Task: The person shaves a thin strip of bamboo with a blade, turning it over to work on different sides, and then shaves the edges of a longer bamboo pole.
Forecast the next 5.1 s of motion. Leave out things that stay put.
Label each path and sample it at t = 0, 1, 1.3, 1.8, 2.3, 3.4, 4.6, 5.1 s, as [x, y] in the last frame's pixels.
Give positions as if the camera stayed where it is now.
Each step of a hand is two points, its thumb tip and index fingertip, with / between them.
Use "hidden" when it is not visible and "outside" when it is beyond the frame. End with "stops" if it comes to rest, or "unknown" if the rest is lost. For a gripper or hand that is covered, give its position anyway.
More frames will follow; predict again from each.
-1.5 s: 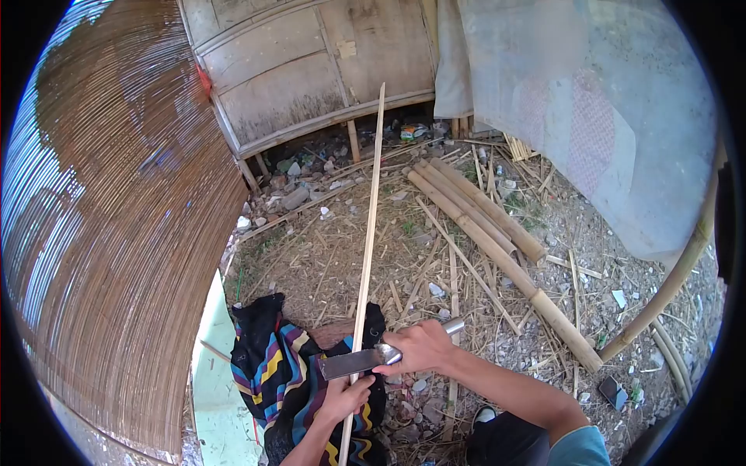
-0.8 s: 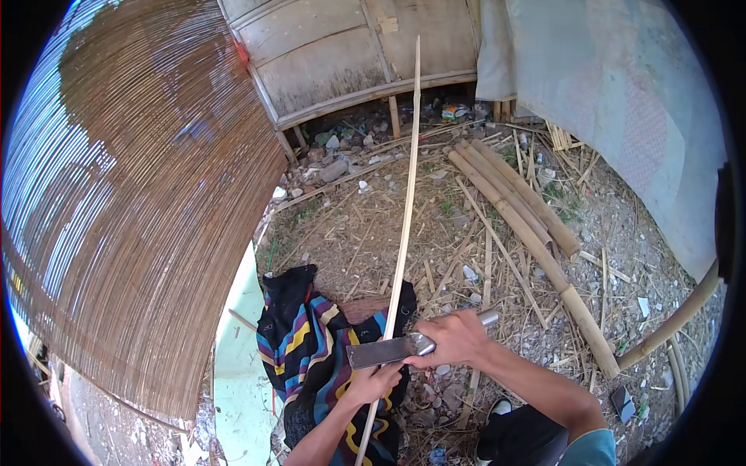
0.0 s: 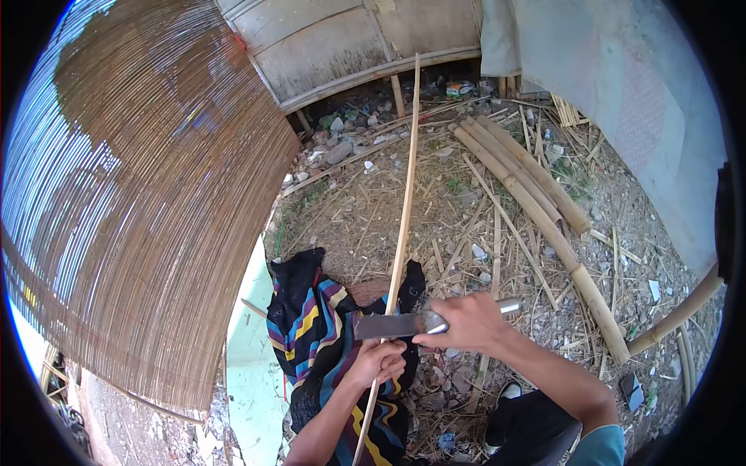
long flat bamboo strip: [396, 280] [448, 282] [434, 277] [442, 275] [410, 259] [412, 295] [418, 278] [419, 298]
machete with metal handle: [429, 322] [504, 234] [437, 331] [458, 299] [437, 333] [439, 330] [448, 308] [456, 287]
left hand: [402, 346]/[393, 349] [420, 372]/[414, 361] [420, 365]/[411, 357] [425, 366]/[415, 358] [411, 357]/[404, 359] [421, 350]/[414, 343] [416, 344]/[411, 338] [419, 355]/[415, 345]
right hand: [419, 336]/[445, 310] [487, 247]/[505, 246] [432, 336]/[454, 316] [449, 300]/[470, 290] [427, 347]/[452, 324] [429, 341]/[454, 317] [436, 325]/[461, 301] [439, 310]/[460, 297]

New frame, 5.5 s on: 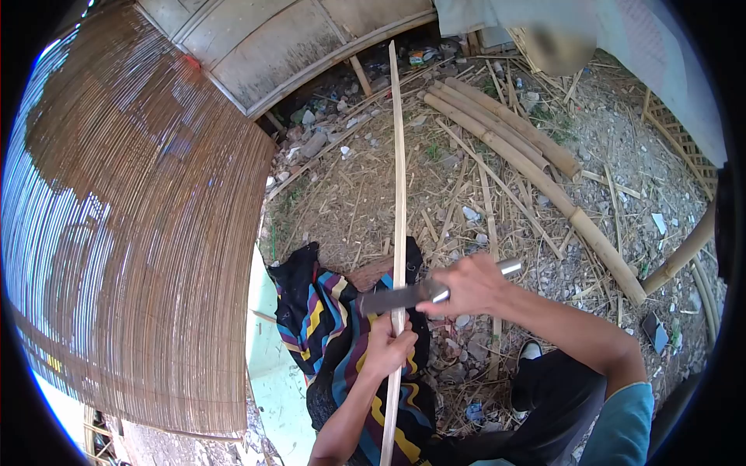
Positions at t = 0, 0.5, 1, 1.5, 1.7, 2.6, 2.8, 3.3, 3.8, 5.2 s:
long flat bamboo strip: [400, 268] [404, 263] [396, 271] [389, 275] [397, 273] [408, 277] [405, 284] [404, 281] [399, 283] [412, 292]
machete with metal handle: [432, 291] [436, 288] [432, 282] [420, 315] [425, 302] [427, 317] [444, 267] [438, 285] [425, 316] [436, 299]
right hand: [422, 292]/[447, 276] [422, 309]/[449, 283] [419, 303]/[448, 278] [412, 333]/[435, 300] [413, 322]/[440, 293] [417, 325]/[444, 298] [427, 287]/[455, 267] [425, 304]/[451, 280] [417, 317]/[441, 292] [426, 309]/[451, 283]

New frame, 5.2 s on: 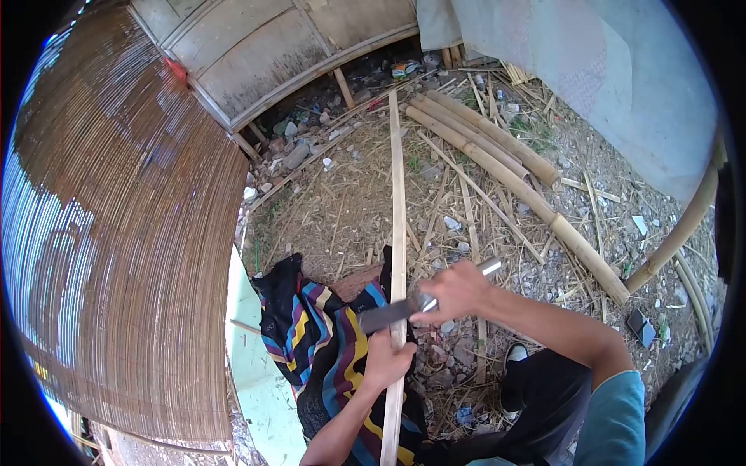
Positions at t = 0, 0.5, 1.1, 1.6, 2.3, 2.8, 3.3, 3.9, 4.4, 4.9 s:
long flat bamboo strip: [399, 297] [406, 304] [411, 302] [415, 299] [402, 279] [415, 283] [404, 298] [437, 283] [426, 264] [296, 157]
machete with metal handle: [423, 303] [443, 261] [437, 270] [443, 279] [430, 332] [448, 277] [458, 290] [478, 262] [505, 246] [444, 263]
left hand: [408, 339]/[405, 334] [411, 340]/[405, 335] [417, 344]/[415, 338] [420, 347]/[418, 334] [410, 354]/[409, 337] [416, 362]/[413, 346] [416, 349]/[408, 342] [436, 328]/[432, 329] [437, 279]/[436, 291] [383, 234]/[377, 204]
right hand: [414, 313]/[436, 288] [425, 287]/[446, 270] [423, 283]/[447, 265] [431, 294]/[450, 272] [425, 334]/[436, 318] [436, 284]/[456, 280] [466, 268]/[447, 306] [487, 233]/[463, 266] [496, 220]/[492, 240] [444, 286]/[449, 272]

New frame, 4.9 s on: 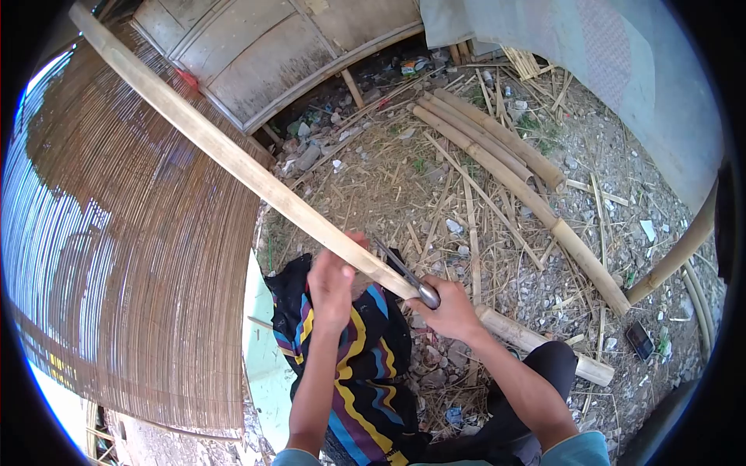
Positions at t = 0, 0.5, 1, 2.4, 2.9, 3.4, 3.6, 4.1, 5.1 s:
long flat bamboo strip: [274, 192] [246, 300] [292, 369] [302, 336] [298, 337] [298, 338] [299, 336] [305, 332] [305, 333]
machete with metal handle: [413, 280] [413, 287] [444, 352] [405, 332] [364, 338] [370, 336] [376, 335] [373, 339] [392, 334]
left hand: [341, 261]/[344, 231] [187, 276]/[212, 293] [326, 331]/[339, 344] [244, 318]/[263, 337] [243, 321]/[261, 340] [244, 321]/[262, 340] [243, 320]/[262, 339] [242, 316]/[260, 336] [242, 313]/[259, 335]
right hand: [410, 301]/[419, 287] [413, 304]/[420, 287] [433, 343]/[439, 344] [407, 348]/[416, 341] [377, 356]/[385, 350] [383, 356]/[391, 349] [385, 354]/[394, 347] [387, 355]/[397, 348] [400, 352]/[407, 342]

